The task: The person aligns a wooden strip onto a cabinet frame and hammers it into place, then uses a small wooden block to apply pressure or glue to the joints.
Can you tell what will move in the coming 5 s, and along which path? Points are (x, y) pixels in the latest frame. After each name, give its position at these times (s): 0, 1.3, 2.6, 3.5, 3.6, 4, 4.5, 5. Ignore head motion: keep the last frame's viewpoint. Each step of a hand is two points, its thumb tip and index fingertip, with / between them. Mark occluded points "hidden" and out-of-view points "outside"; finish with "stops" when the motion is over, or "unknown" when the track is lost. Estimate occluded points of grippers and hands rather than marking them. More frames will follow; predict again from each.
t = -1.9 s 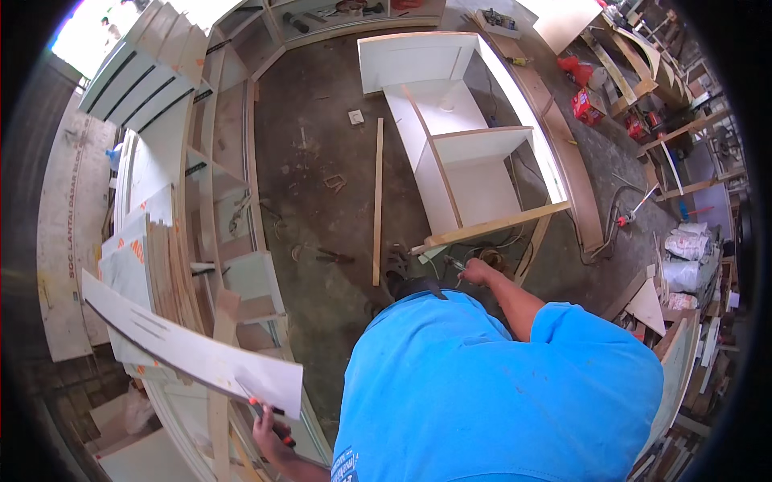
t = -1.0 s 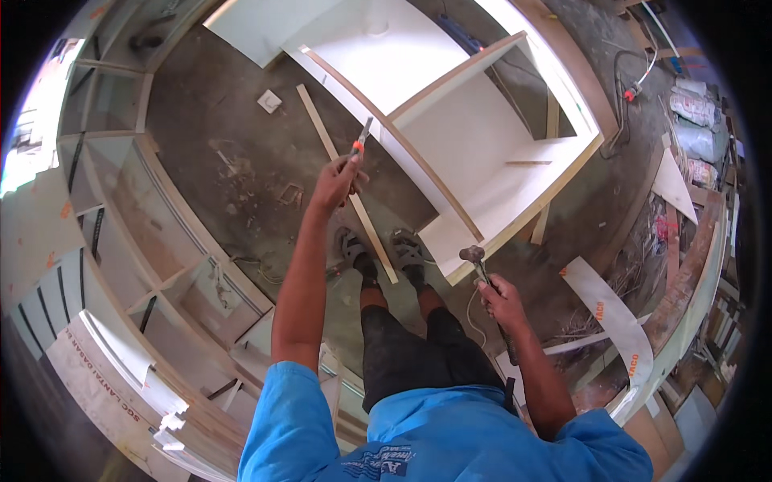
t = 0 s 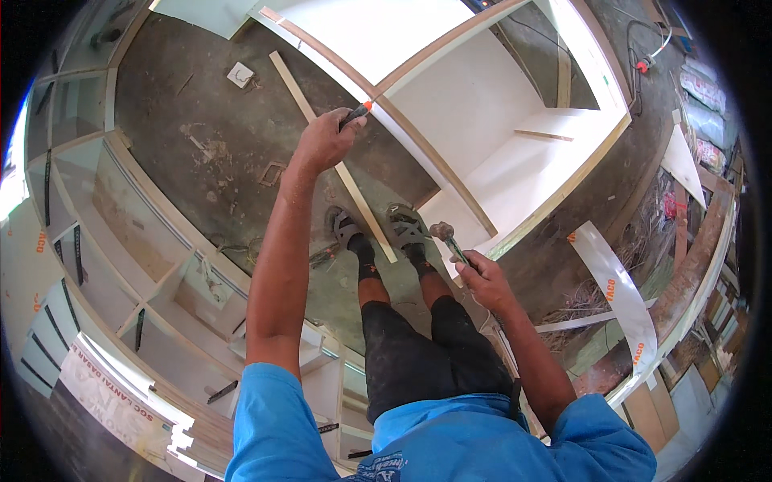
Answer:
hammer with green and black handle: (462, 258) (451, 239) (421, 99) (475, 183) (478, 185) (467, 184) (463, 181) (476, 182)
orange and black utility knife: (356, 114) (352, 118) (351, 118) (317, 91) (299, 81) (336, 96) (345, 92) (310, 83)
short wood-grain edging strip: (320, 48) (320, 48) (320, 48) (320, 48) (320, 48) (317, 55) (315, 63) (313, 70)
left hand: (362, 120)/(354, 123) (357, 124)/(348, 118) (355, 125)/(347, 118) (329, 99)/(309, 102) (316, 92)/(294, 98) (353, 70)/(350, 84) (371, 76)/(367, 84) (321, 73)/(315, 77)
right hand: (459, 265)/(453, 261) (449, 242)/(443, 238) (416, 116)/(419, 94) (464, 191)/(475, 178) (466, 192)/(476, 180) (457, 195)/(468, 196) (454, 195)/(468, 191) (452, 193)/(467, 188)

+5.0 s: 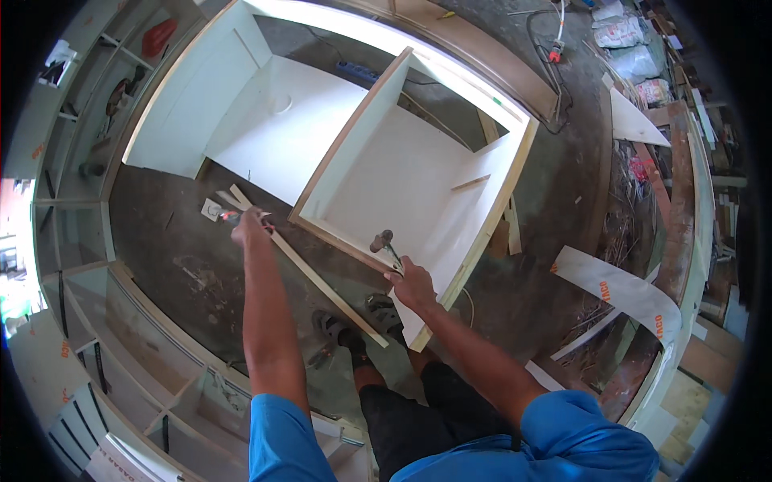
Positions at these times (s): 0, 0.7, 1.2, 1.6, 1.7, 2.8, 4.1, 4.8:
hammer with green and black handle: (396, 257) (473, 337) (539, 241) (548, 255) (555, 274) (555, 201) (533, 146) (527, 132)
orange and black utility knife: (239, 218) (330, 308) (293, 209) (272, 223) (286, 225) (383, 97) (407, 83) (417, 85)
short wood-grain edging strip: (239, 205) (342, 263) (395, 150) (393, 173) (407, 203) (399, 124) (407, 108) (407, 112)
left hand: (245, 207)/(241, 212) (371, 303)/(364, 298) (325, 195)/(329, 205) (284, 209)/(280, 217) (295, 195)/(299, 203) (398, 76)/(397, 81) (420, 67)/(416, 69) (429, 70)/(426, 72)
right hand: (376, 275)/(391, 265) (433, 331)/(436, 319) (514, 227)/(515, 229) (533, 225)/(529, 225) (542, 239)/(537, 238) (550, 178)/(545, 181) (520, 126)/(528, 138) (507, 125)/(525, 133)

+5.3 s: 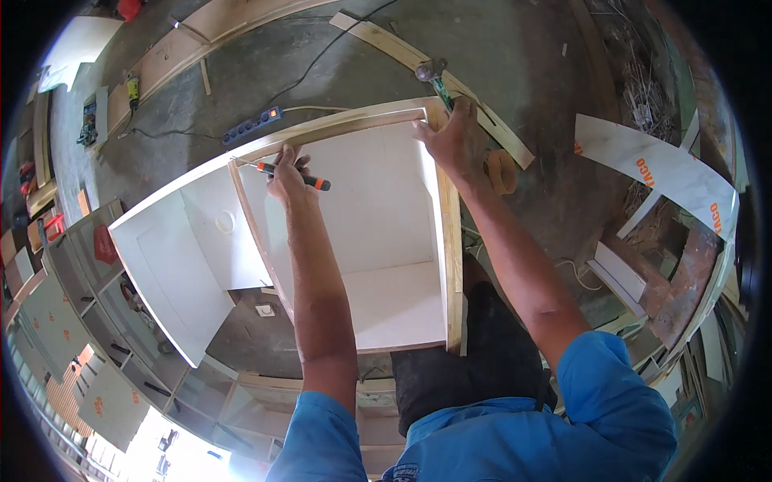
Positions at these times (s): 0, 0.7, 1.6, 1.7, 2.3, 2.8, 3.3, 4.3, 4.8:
hammer with green and black handle: (445, 99) (442, 99) (552, 325) (550, 338) (537, 400) (523, 407) (417, 455) outside outside
orange and black utility knife: (291, 176) (288, 175) (232, 384) (224, 365) (576, 428) (567, 416) (493, 448) outside outside
short wood-grain edging strip: (328, 130) (350, 126) (237, 256) (244, 222) (528, 189) (556, 219) stops
left hand: (284, 146)/(286, 145) (289, 143)/(291, 145) (210, 366)/(214, 355) (199, 348)/(209, 340) (588, 377)/(585, 374) (570, 382)/(565, 381) (505, 414)/(500, 408) outside outside
right hand: (421, 123)/(452, 107) (420, 121)/(455, 110) (533, 305)/(544, 297) (523, 343)/(532, 335) (526, 380)/(528, 379) (509, 392)/(505, 389) (412, 439)/(403, 436) outside outside

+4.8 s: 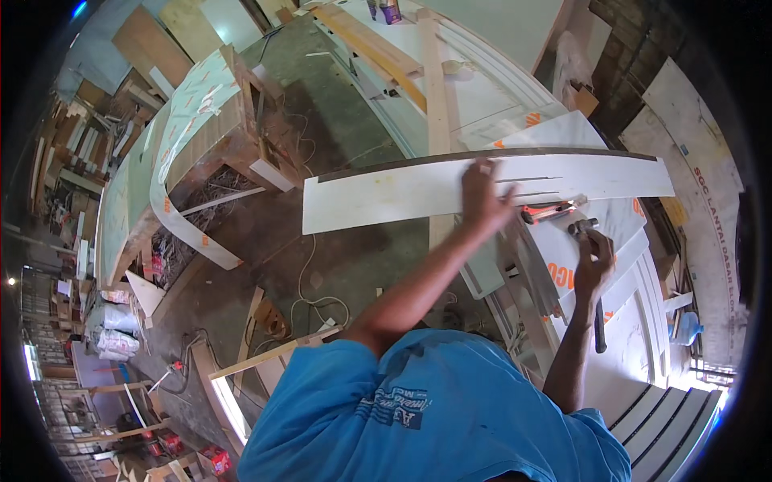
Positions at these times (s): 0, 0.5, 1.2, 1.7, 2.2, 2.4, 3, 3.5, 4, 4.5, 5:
hammer with green and black handle: (594, 271) (580, 279) (580, 279) (580, 279) (580, 279) hidden hidden hidden hidden hidden hidden
long wood-grain edging strip: (482, 153) (505, 158) (473, 151) (583, 6) outside (231, 13) (252, 251) (218, 364) (240, 412) (318, 412) (306, 440)
long white laminate board: (485, 187) (490, 186) (478, 182) (502, 182) (451, 201) stops
left hand: (512, 188)/(498, 164) (322, 188)/(324, 203) (326, 191)/(328, 206) (319, 192)/(321, 209) (233, 149)/(161, 146) (185, 205)/(138, 214) (268, 405)/(266, 406) (267, 456)/(271, 457) (300, 464)/(309, 469) (356, 464)/(363, 466) (302, 480)/(307, 480)
right hand: (581, 239)/(585, 232) (353, 177)/(356, 165) (335, 141)/(341, 139) outside (425, 96)/outside unknown

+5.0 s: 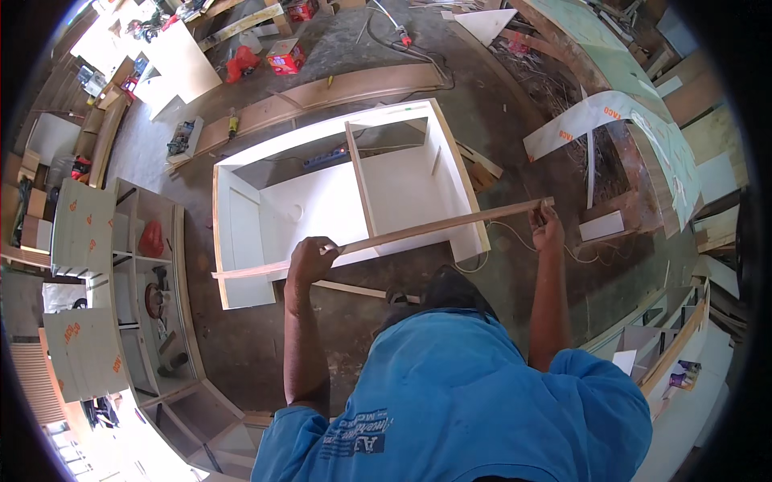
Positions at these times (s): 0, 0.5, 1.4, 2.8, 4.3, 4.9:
long wood-grain edging strip: (380, 240) (354, 166) (357, 129) (348, 124) (353, 120) (354, 119)
left hand: (341, 249)/(335, 250) (300, 182)/(296, 183) (313, 140)/(308, 144) (313, 133)/(307, 135) (316, 130)/(309, 133) (319, 128)/(307, 119)
right hand: (547, 203)/(545, 201) (451, 141)/(451, 141) (426, 113)/(428, 116) (426, 111)/(427, 117) (419, 113)/(423, 107) (425, 115)/(426, 108)

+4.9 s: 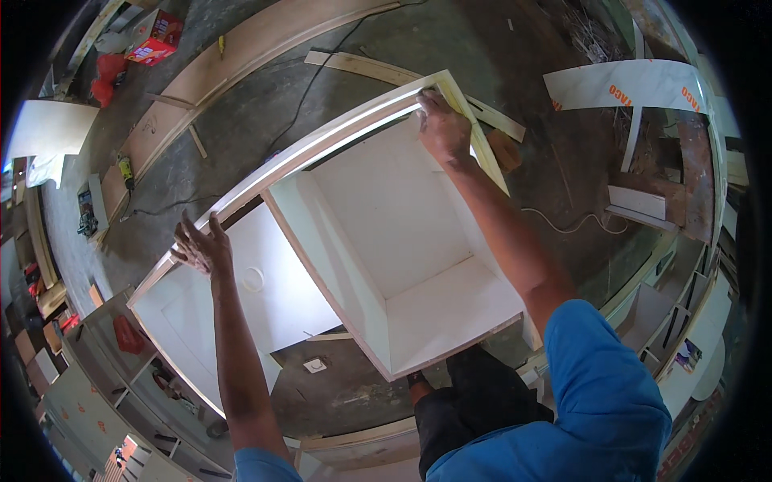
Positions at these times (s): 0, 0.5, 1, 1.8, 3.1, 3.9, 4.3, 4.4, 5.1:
long wood-grain edging strip: (268, 180) (287, 172) (277, 168) (198, 236) (247, 197) (227, 227) (239, 295) (239, 295) hidden
left hand: (213, 213)/(185, 210) (304, 153)/(289, 140) (320, 155)/(291, 147) (291, 167)/(263, 168) (245, 190)/(249, 189) (249, 207)/(259, 203) (332, 335)/(325, 328) (340, 360)/(333, 358) (367, 395)/(358, 395)
right hand: (421, 113)/(422, 95) (424, 97)/(414, 73) (418, 108)/(410, 82) (370, 159)/(346, 132) (383, 142)/(358, 118) (370, 170)/(354, 137) (426, 337)/(418, 315) (460, 354)/(458, 334) outside

